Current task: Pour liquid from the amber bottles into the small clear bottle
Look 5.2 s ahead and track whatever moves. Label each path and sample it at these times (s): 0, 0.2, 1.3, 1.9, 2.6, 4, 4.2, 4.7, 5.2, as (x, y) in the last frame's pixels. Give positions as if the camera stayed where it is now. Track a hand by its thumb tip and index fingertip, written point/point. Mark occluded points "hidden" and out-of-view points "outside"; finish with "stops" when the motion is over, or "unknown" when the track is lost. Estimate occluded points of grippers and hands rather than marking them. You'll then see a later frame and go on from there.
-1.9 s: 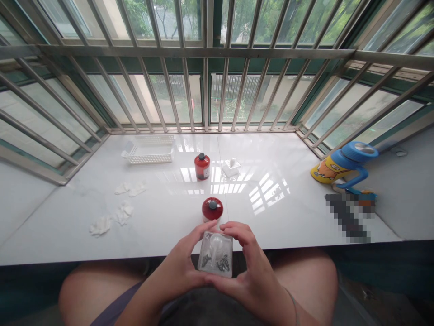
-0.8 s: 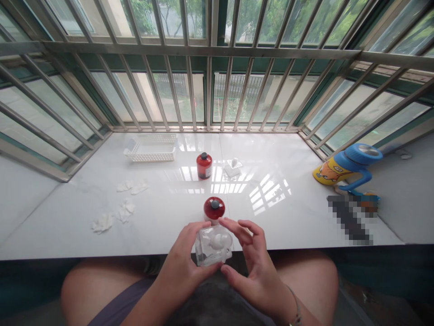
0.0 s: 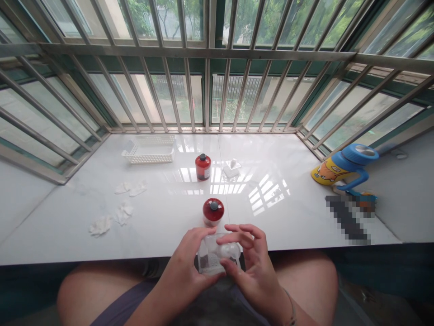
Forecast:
clear square pump bottle: (216, 254) (218, 253) (230, 239) (282, 193) stops
amber bottle with black cap: (213, 213) (213, 213) (213, 213) (235, 195) (251, 180) stops
amber bottle with white label: (203, 168) (203, 168) (203, 168) (203, 168) (203, 168) (155, 203) stops
crumpled white tissue: (123, 214) (123, 214) (123, 214) (123, 214) (123, 214) (123, 214) (123, 214) (125, 212) (151, 223)
small black bottle cap: (203, 158) (203, 158) (203, 158) (203, 158) (203, 158) (149, 196) stops
left hand: (221, 267)/(217, 233) (221, 270)/(219, 234) (231, 256)/(216, 215) (242, 206)/(233, 186) (212, 180)/(200, 170) (157, 203)/(142, 186) (120, 210)/(122, 206) (121, 220)/(122, 217) (150, 232)/(151, 232)
right hand: (226, 260)/(238, 232) (225, 265)/(239, 229) (241, 236)/(259, 240) (286, 189)/(299, 189) (273, 229)/(280, 235) (214, 205)/(213, 194) (219, 230)/(216, 220) (211, 266)/(203, 263) (209, 272)/(200, 271)

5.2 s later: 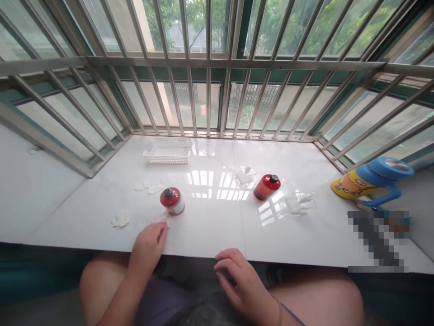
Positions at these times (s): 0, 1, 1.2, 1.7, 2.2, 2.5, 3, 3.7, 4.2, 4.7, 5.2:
amber bottle with white label: (172, 201) (172, 201) (172, 201) (175, 201) (163, 210) (164, 209) (164, 209) (165, 209) (164, 210) (193, 198) (195, 198)
crumpled white tissue: (167, 220) (214, 226) (253, 223) (266, 211) (201, 214) (244, 197) (214, 187) (221, 173) (172, 187) stops
small black bottle cap: (168, 193) (168, 193) (168, 193) (169, 194) (156, 204) (157, 204) (157, 205) (159, 206) (158, 205) (190, 194) (190, 193)
left hand: (166, 229)/(167, 229) (170, 215)/(163, 203) (180, 205)/(160, 187) (185, 198)/(173, 186) (173, 207)/(162, 196) (173, 207)/(163, 196) (172, 207)/(163, 197) (171, 207)/(163, 197) (172, 206)/(162, 196) (200, 197)/(193, 187) (204, 197)/(195, 186)
right hand: (224, 275)/(216, 273) (210, 254)/(211, 227) (248, 242)/(251, 222) (246, 222)/(261, 212) (192, 236)/(198, 214) (227, 208)/(240, 197) (204, 201)/(208, 189) (208, 179)/(216, 173) (178, 187)/(173, 189) (257, 200)/(254, 196) (266, 195)/(267, 196)

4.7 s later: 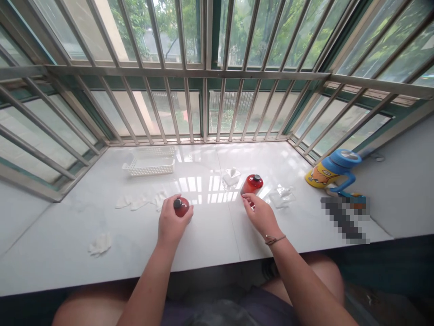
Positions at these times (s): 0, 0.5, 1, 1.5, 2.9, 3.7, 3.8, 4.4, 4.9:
clear square pump bottle: (280, 197) (280, 197) (280, 197) (281, 194) (253, 173) stops
amber bottle with black cap: (252, 186) (253, 186) (261, 177) (242, 169) stops
clear square bottle: (231, 178) (231, 178) (231, 178) (231, 178) (226, 176) (208, 202) (208, 202) (229, 238) (228, 246)
clear pump top: (233, 172) (233, 172) (233, 172) (233, 172) (233, 172) (233, 172) (233, 172) (230, 234) (223, 243)
left hand: (189, 207)/(180, 197) (192, 206)/(183, 196) (192, 205)/(182, 195) (192, 205)/(182, 195) (192, 205)/(182, 196) (192, 206)/(182, 196) (192, 205)/(182, 196) (195, 213)/(179, 191) (224, 245)/(230, 227)
right hand: (244, 201)/(242, 198) (252, 195)/(253, 196) (252, 193)/(254, 183) (276, 204)/(286, 192) (219, 186)/(219, 173) (226, 183)/(225, 174) (210, 200)/(213, 183) (230, 247)/(226, 226) (219, 254)/(226, 229)

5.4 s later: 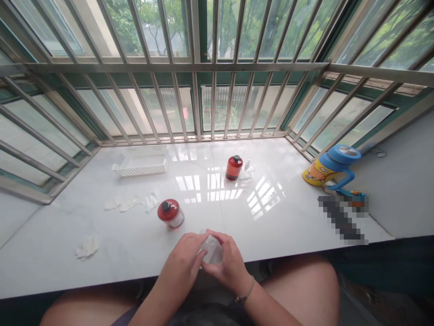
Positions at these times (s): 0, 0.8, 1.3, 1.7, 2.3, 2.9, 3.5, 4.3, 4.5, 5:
clear pump top: (208, 245) (206, 245) (205, 244) (204, 247) (200, 244) (198, 241) (197, 248) (125, 207) (134, 202) (130, 205)
left hand: (204, 249)/(213, 239) (209, 258)/(204, 226) (202, 261)/(199, 230) (203, 263)/(202, 231) (200, 256)/(199, 230) (194, 249)/(189, 233) (196, 255)/(191, 240) (126, 211)/(126, 201) (135, 203)/(139, 193) (153, 206)/(155, 194)
right hand: (207, 259)/(212, 234) (201, 263)/(211, 235) (200, 265)/(211, 236) (200, 264)/(211, 237) (204, 260)/(210, 237) stops

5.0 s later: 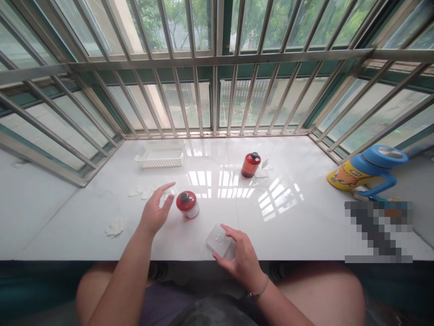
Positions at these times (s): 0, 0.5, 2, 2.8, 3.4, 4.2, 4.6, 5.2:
amber bottle with white label: (188, 205) (191, 204) (193, 206) (193, 206) (193, 206) (191, 206) (204, 225) (246, 269)
clear square bottle: (220, 241) (220, 240) (219, 241) (219, 240) (220, 240) (225, 222) stops
small black bottle cap: (184, 197) (186, 197) (188, 198) (164, 212) (169, 217) stops
left hand: (172, 195)/(174, 184) (189, 200)/(191, 191) (192, 202)/(191, 195) (161, 216)/(167, 207) (174, 210)/(172, 211) (201, 212)/(188, 195) (218, 237)/(196, 209) (258, 303)/(240, 237)
right hand: (218, 252)/(225, 231) (218, 252)/(225, 232) (217, 251)/(225, 230) (218, 252)/(225, 231) (218, 251)/(225, 233) (222, 236)/(234, 213) (216, 262)/(231, 229) (233, 299)/(249, 241)

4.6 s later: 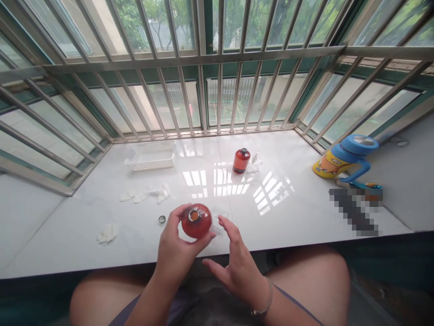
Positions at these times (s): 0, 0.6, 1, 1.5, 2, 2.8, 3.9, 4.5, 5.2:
amber bottle with white label: (197, 222) (238, 258) (236, 249) (241, 244) (254, 241) (247, 230) (245, 225) stops
clear square bottle: (218, 220) (218, 220) (218, 220) (218, 220) (218, 220) (215, 223) (216, 232) stops
left hand: (211, 232)/(188, 207) (250, 289)/(230, 230) (254, 271)/(228, 229) (243, 262)/(234, 226) (223, 238)/(210, 204) (217, 237)/(210, 211) (222, 244)/(214, 218) (225, 248)/(215, 220) (228, 247)/(217, 221)
right hand: (210, 257)/(223, 223) (227, 288)/(239, 233) (233, 260)/(245, 231) (230, 255)/(245, 224) (241, 248)/(257, 221) (245, 239)/(250, 215) (256, 233)/(238, 210) (258, 231)/(239, 211) (261, 228)/(239, 211)

